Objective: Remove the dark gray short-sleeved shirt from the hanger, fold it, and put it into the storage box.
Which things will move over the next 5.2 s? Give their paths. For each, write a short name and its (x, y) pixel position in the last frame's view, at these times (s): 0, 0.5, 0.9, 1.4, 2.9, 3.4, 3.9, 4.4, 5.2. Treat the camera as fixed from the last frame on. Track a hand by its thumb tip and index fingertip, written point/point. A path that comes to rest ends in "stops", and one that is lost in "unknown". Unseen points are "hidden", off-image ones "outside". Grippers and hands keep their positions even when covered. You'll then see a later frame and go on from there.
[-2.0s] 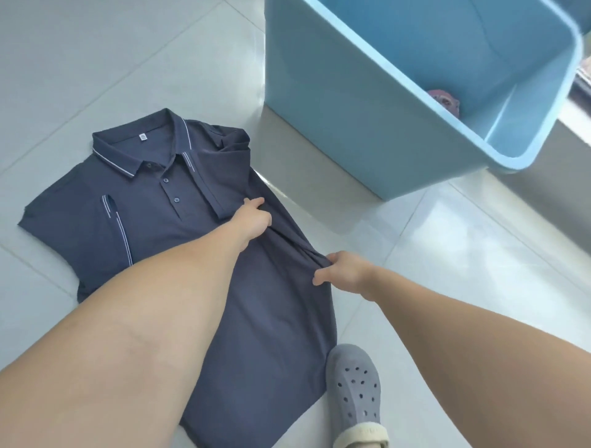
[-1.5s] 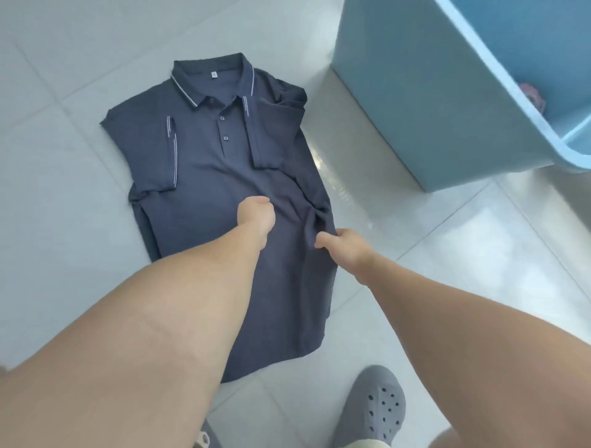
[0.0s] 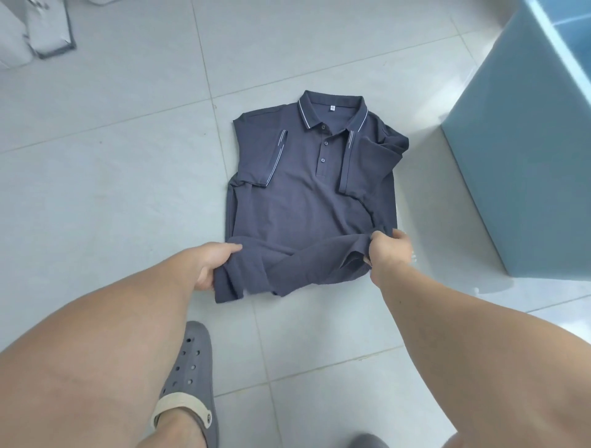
dark gray polo shirt: (309, 203) (319, 191) (316, 173) (314, 156) (366, 187) (367, 205) (358, 182) (367, 137) (339, 156)
left hand: (244, 249)/(245, 262) (265, 219)/(264, 224) (208, 158)/(214, 159) (221, 96)/(226, 96) (406, 130)/(402, 115) (390, 152)/(391, 147) (394, 131)/(390, 126) (380, 81)/(384, 73) (319, 135)/(307, 138)
right hand: (375, 240)/(377, 234) (359, 216)/(381, 202) (391, 165)/(394, 162) (427, 130)/(438, 130) (435, 215)/(436, 220) (457, 219)/(459, 218) (461, 182)/(463, 173) (440, 132)/(441, 133) (341, 196)/(356, 191)

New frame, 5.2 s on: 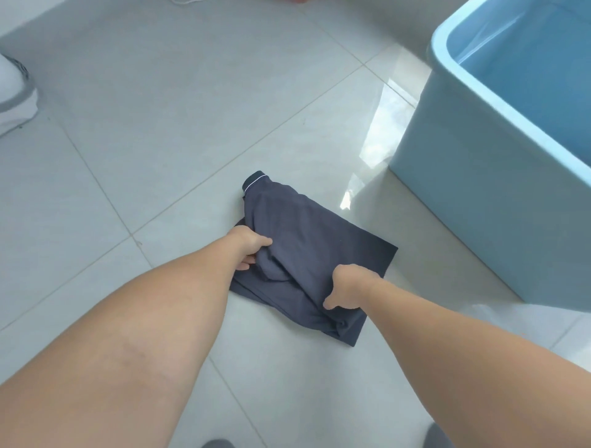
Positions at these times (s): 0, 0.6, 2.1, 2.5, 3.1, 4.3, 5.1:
dark gray polo shirt: (305, 254) (306, 262) (295, 272) (298, 271) (425, 199) outside outside
left hand: (273, 238)/(260, 242) (264, 257)/(261, 263) (292, 276)/(284, 291) (276, 270)/(269, 268) (329, 188)/(311, 179) outside (534, 207)/(498, 198)
right hand: (328, 302)/(342, 291) (377, 296)/(371, 296) (312, 243)/(333, 242) (313, 253)/(318, 264) (473, 207)/(445, 192) outside outside

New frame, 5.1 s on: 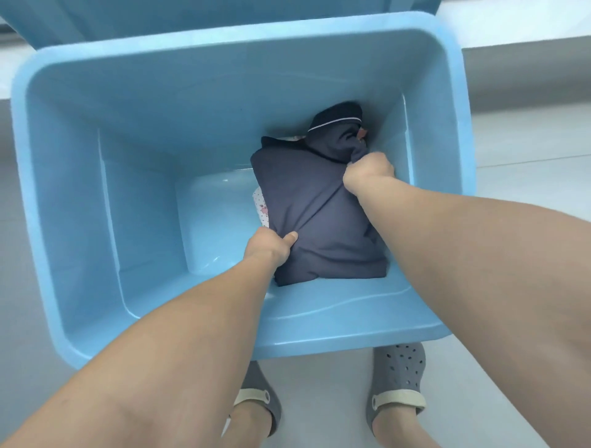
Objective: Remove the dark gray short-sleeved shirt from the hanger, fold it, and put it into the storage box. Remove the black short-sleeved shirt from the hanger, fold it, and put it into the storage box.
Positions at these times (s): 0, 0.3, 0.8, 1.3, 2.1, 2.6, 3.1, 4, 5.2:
dark gray polo shirt: (319, 203) (322, 212) (323, 201) (323, 197) (333, 236) (333, 236) hidden hidden hidden
left hand: (295, 231)/(273, 241) (299, 186)/(298, 176) (292, 180)/(295, 171) (301, 231)/(301, 236) unknown
right hand: (354, 169)/(364, 166) (319, 152)/(314, 154) (353, 149)/(351, 142) (361, 226)/(357, 234) unknown

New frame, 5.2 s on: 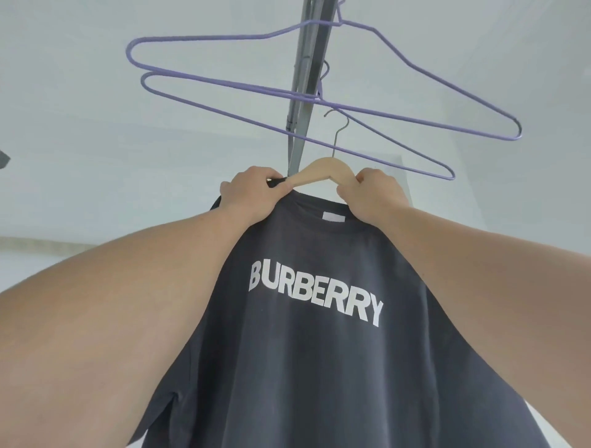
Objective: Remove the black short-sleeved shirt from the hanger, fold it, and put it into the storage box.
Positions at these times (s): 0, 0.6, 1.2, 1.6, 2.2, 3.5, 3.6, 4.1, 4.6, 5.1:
black Burberry T-shirt: (319, 346) outside outside outside outside (249, 407) (245, 398) (231, 418) outside outside
wooden hanger: (328, 169) (370, 300) (386, 413) (386, 406) (288, 306) (298, 187) (293, 178) (288, 195) stops
left hand: (293, 177)/(286, 183) (341, 300)/(331, 305) (245, 376)/(242, 393) (265, 373)/(284, 369) (313, 347)/(318, 350) (263, 242)/(276, 237) (260, 236)/(272, 231) (257, 253)/(267, 252) (277, 260)/(288, 247) (250, 291)/(248, 275)
right hand: (349, 188)/(353, 194) (329, 310)/(320, 293) (331, 396)/(349, 402) (337, 346)/(355, 362) (240, 292)/(234, 290) (330, 219)/(337, 238) (324, 208)/(333, 226) (331, 225)/(334, 236) (287, 306)/(281, 319) (341, 376)/(347, 374)

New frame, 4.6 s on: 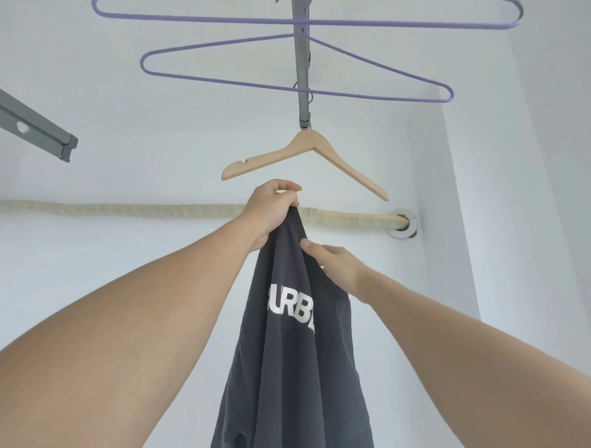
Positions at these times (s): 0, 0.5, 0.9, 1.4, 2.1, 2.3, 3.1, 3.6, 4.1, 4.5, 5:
black Burberry T-shirt: (291, 356) (309, 396) outside hidden hidden hidden hidden hidden hidden hidden hidden
left hand: (292, 201)/(301, 190) (270, 229)/(268, 216) (213, 296)/(240, 272) outside unknown
right hand: (302, 239)/(302, 252) (354, 295)/(361, 294) (373, 306)/(392, 340) outside unknown

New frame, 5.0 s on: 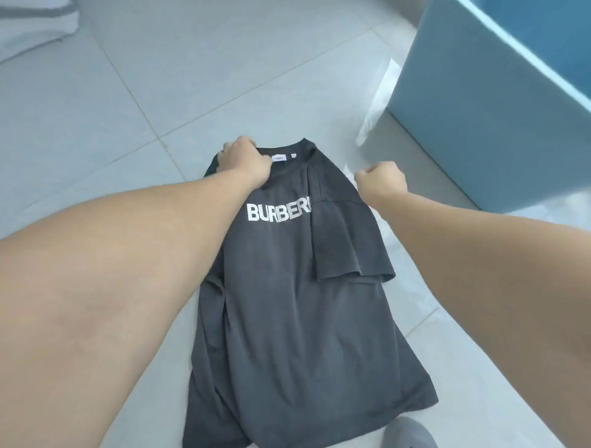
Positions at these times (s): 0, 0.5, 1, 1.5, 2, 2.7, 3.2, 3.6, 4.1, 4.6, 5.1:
black Burberry T-shirt: (295, 291) (309, 290) (314, 291) (322, 285) (318, 280) (310, 282) (312, 283) (307, 282) (314, 280) (312, 280) (310, 285)
left hand: (264, 157)/(254, 145) (324, 247)/(322, 249) (333, 247)/(333, 252) (358, 192)/(361, 191) (343, 194)/(354, 193) (311, 226)/(304, 227) (312, 237)/(309, 217) (336, 173)/(323, 180) (352, 163)/(347, 171) (348, 172)/(338, 182) (358, 200)/(340, 199)
right hand: (366, 177)/(366, 186) (349, 255)/(355, 257) (347, 259)/(350, 256) (423, 187)/(412, 195) (352, 156)/(350, 164) (331, 234)/(352, 208) (376, 251)/(375, 247) (363, 245)/(369, 246) (390, 259)/(394, 262) (407, 255)/(402, 273) (389, 260)/(395, 263)

